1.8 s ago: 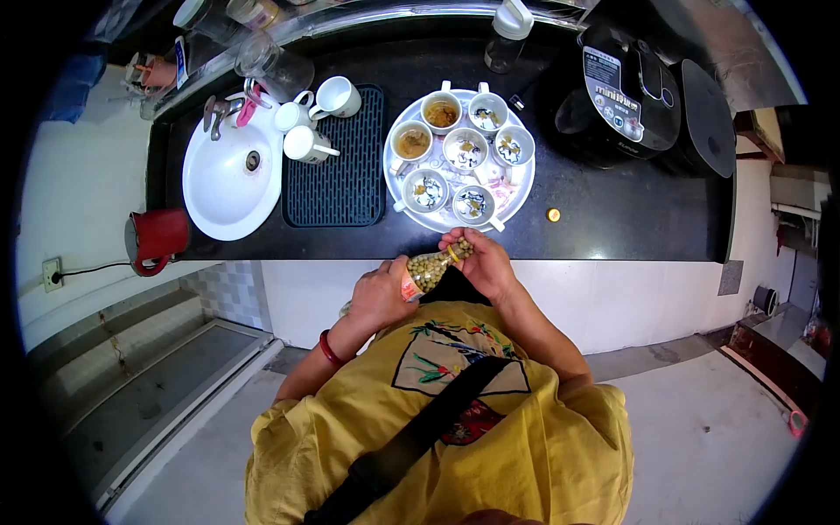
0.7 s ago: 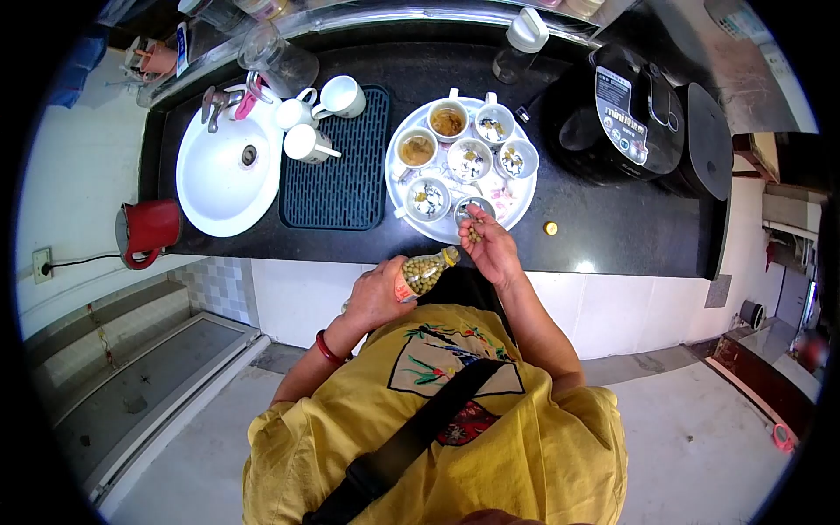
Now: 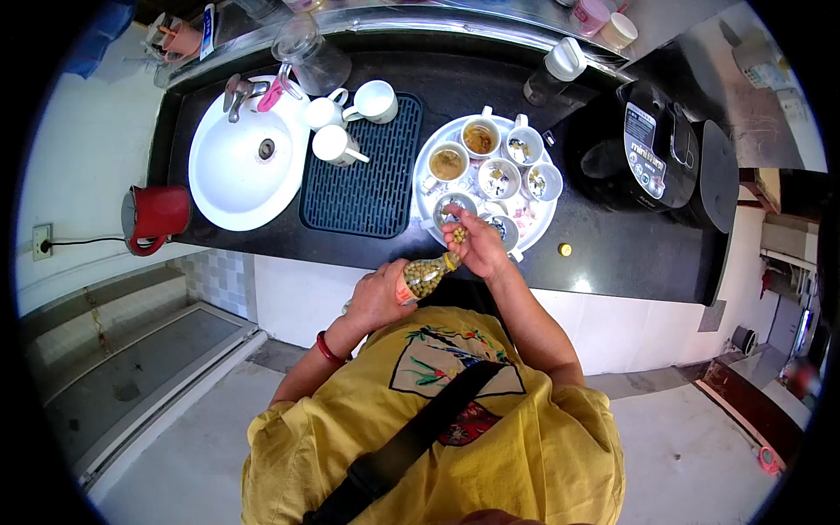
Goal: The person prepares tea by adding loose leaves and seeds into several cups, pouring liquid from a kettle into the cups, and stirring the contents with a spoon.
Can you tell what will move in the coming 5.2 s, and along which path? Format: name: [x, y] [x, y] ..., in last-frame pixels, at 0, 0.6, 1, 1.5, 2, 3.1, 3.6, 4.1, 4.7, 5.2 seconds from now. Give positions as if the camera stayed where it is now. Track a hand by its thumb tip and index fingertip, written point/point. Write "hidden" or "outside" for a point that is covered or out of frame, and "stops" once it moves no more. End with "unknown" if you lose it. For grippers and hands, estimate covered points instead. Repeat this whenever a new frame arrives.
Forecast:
clear plastic bottle of beans: [412, 282] [404, 276] [404, 273] [407, 272] [410, 269] [423, 269] [435, 278] [456, 275] [445, 296] [415, 285]
yellow bottle cap: [564, 249] [564, 249] [564, 249] [564, 249] hidden hidden [568, 249] [545, 252] [501, 290] [454, 272]
handful of green beans: [459, 235] [495, 193] [498, 191] [513, 172] hidden hidden hidden hidden hidden hidden
left hand: [413, 305]/[403, 261] [404, 298]/[396, 253] [403, 293]/[397, 250] [404, 294]/[398, 248] [407, 288]/[402, 245] [420, 291]/[419, 247] [435, 300]/[434, 257] [463, 306]/[457, 254] [450, 336]/[465, 284] [414, 315]/[415, 266]
right hand: [467, 212]/[449, 211] [501, 186]/[490, 172] [516, 171]/[497, 168] [518, 174]/[518, 148] [536, 152]/[542, 125] [588, 170]/[569, 157] [567, 253]/[579, 244] [545, 262]/[544, 245] [513, 299]/[507, 294] [451, 282]/[460, 259]

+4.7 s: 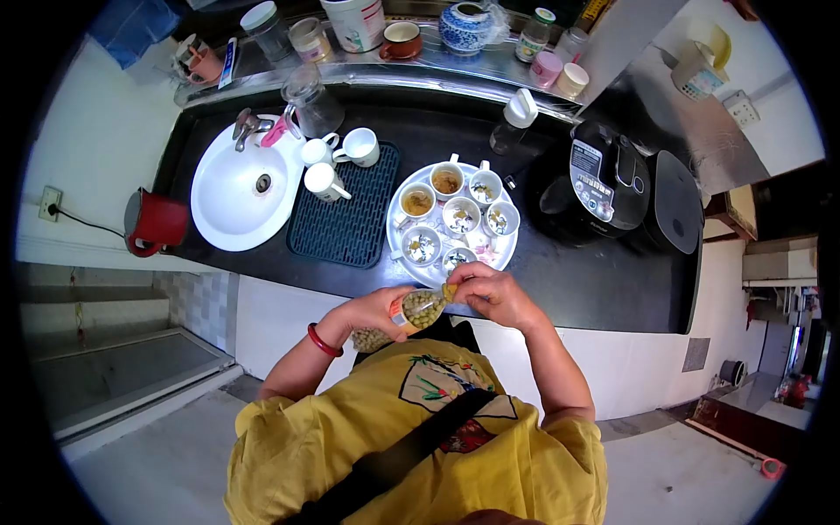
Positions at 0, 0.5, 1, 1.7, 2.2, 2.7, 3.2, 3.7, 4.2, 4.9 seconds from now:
clear plastic bottle of beans: [407, 311] [381, 301] [346, 284] [340, 228] [470, 65] [524, 39] stops
yellow bottle cap: [450, 291] [401, 274] [339, 251] [323, 194] [482, 21] outside stops
white mug of brown tea: [417, 201] [417, 201] [417, 201] [417, 201] [417, 201] [417, 201] [417, 201] [393, 204] [307, 226] [300, 221]
white mug of brown tea: [446, 180] [446, 180] [446, 180] [446, 180] [446, 180] [446, 180] [446, 180] [447, 181] [403, 188] [341, 235]
left hand: [407, 340]/[425, 299] [377, 324]/[381, 281] [338, 303]/[338, 261] [340, 246]/[327, 205] [351, 242]/[348, 230] [382, 249]/[378, 241] [405, 224]/[405, 225] [379, 230]/[383, 238] [303, 251]/[306, 259] [284, 238]/[285, 243]
right hand: [462, 302]/[455, 294] [407, 286]/[418, 269] [354, 265]/[365, 249] [331, 210]/[348, 195] [476, 29]/[498, 27] [526, 2]/[551, 4] [468, 134]/[466, 129] [451, 160]/[453, 159] [408, 167]/[415, 166] [335, 201]/[348, 196]

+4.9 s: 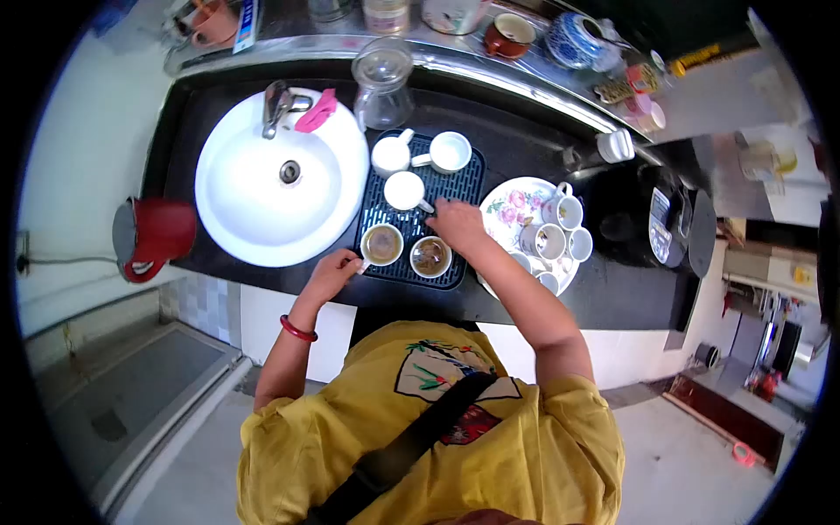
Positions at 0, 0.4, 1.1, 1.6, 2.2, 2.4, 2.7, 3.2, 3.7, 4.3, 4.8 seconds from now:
white mug: [404, 192] [406, 199] [523, 217] [531, 203] stops
white mug: [450, 152] [450, 152] [450, 152] [448, 154] [506, 225] [512, 229] stops
metal tweezers: hidden hidden hidden hidden hidden hidden hidden hidden hidden [602, 29] [621, 43]
left hand: [359, 262]/[357, 265] [355, 231]/[355, 231] [439, 178]/[429, 153] [431, 168]/[424, 170] [483, 225]/[478, 233] [490, 231]/[485, 238] [489, 233]/[484, 236] [485, 236]/[481, 228] [450, 245]/[448, 238] [444, 221]/[445, 214] [453, 213]/[454, 206]
right hand: [429, 223]/[441, 216] [429, 217]/[434, 212] [545, 204]/[544, 193] [559, 187]/[558, 190] [578, 299]/[572, 300] [570, 302]/[565, 302] [576, 294]/[571, 294] [604, 215]/[599, 215] [609, 42]/[607, 40] [611, 22]/[605, 26] [640, 42]/[631, 42]

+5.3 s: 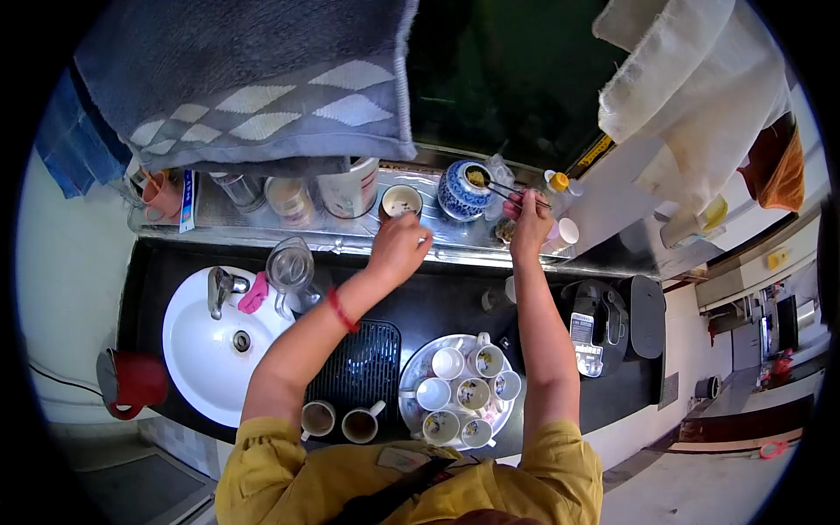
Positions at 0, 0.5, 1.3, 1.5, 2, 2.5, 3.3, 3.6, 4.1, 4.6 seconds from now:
metal tweezers: [508, 192] [509, 190] [493, 186] [492, 185] [491, 185] hidden hidden hidden hidden hidden
yellow-green clump of leaves: [476, 176] [482, 176] [457, 195] [455, 245] [441, 339] [442, 365] [429, 385] stops
left hand: [428, 241]/[425, 239] [474, 179]/[473, 173] [456, 191]/[457, 194] [454, 245]/[455, 246] [441, 336]/[443, 336] [440, 359]/[443, 358] [431, 388]/[433, 384] [429, 392]/[431, 387] [389, 400]/[389, 398] [283, 398]/[285, 398]
right hand: [531, 191]/[521, 191] [521, 188]/[514, 188] [501, 179]/[495, 180] [497, 181]/[492, 183] [483, 196]/[500, 178] [452, 367]/[445, 355] [468, 366]/[464, 361] [475, 369]/[471, 365] [469, 380]/[465, 377] [411, 388]/[408, 382]

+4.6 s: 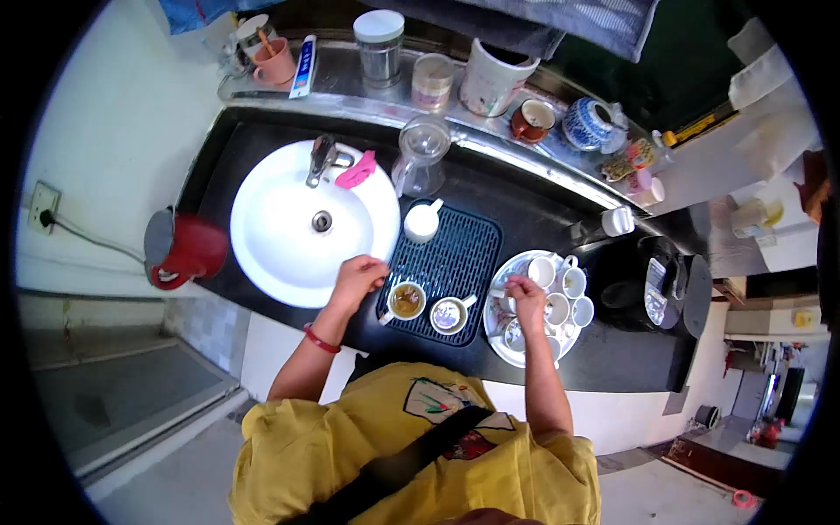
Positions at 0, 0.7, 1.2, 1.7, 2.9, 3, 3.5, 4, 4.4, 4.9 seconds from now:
metal tweezers: hidden hidden [607, 116] [616, 125] [632, 137] stops
left hand: [385, 268]/[385, 269] [393, 250]/[395, 251] [446, 233]/[448, 236] [482, 219]/[483, 221] [603, 117]/[596, 109] [603, 116]/[596, 110] [597, 111]/[593, 110] [600, 114]/[596, 113] stops
right hand: [512, 284]/[510, 278] [614, 135]/[617, 136] [609, 107]/[608, 110] [628, 124]/[621, 123] [651, 153]/[644, 149] [652, 153]/[644, 149] [645, 144]/[639, 140] [635, 140]/[631, 140] stops

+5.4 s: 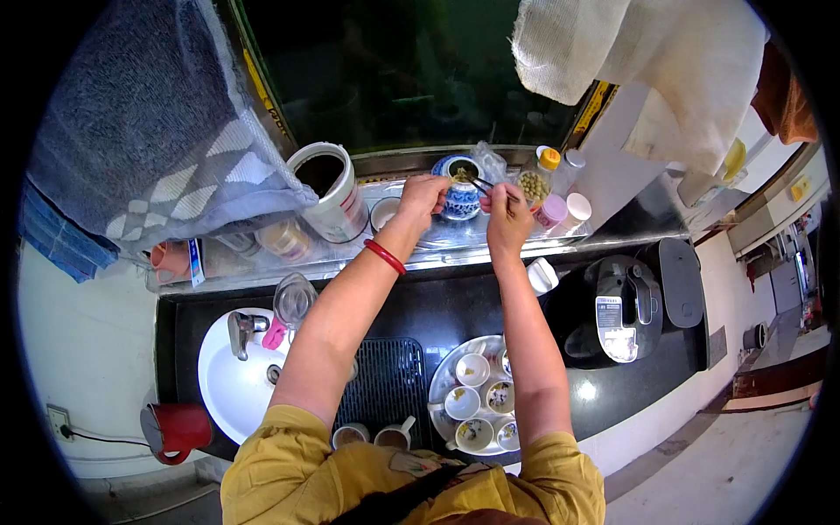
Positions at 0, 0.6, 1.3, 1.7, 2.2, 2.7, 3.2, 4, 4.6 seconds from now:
yellow-green clump of leaves: [453, 181] [470, 370] [470, 370] hidden hidden hidden hidden hidden hidden
left hand: [448, 183]/[447, 188] [464, 355]/[463, 352] [452, 374]/[454, 371] [288, 394]/[294, 393] [251, 371]/[250, 375] [260, 359]/[262, 360] [257, 361]/[258, 371] [120, 291]/[124, 241] [72, 264]/[96, 227]
right hand: [497, 186]/[494, 186] [469, 226]/[487, 202] [490, 346]/[490, 337] [328, 408]/[327, 404] [235, 346]/[234, 354] [230, 338]/[229, 346] [236, 352]/[239, 364] [169, 211]/[172, 185] [126, 242]/[130, 212]

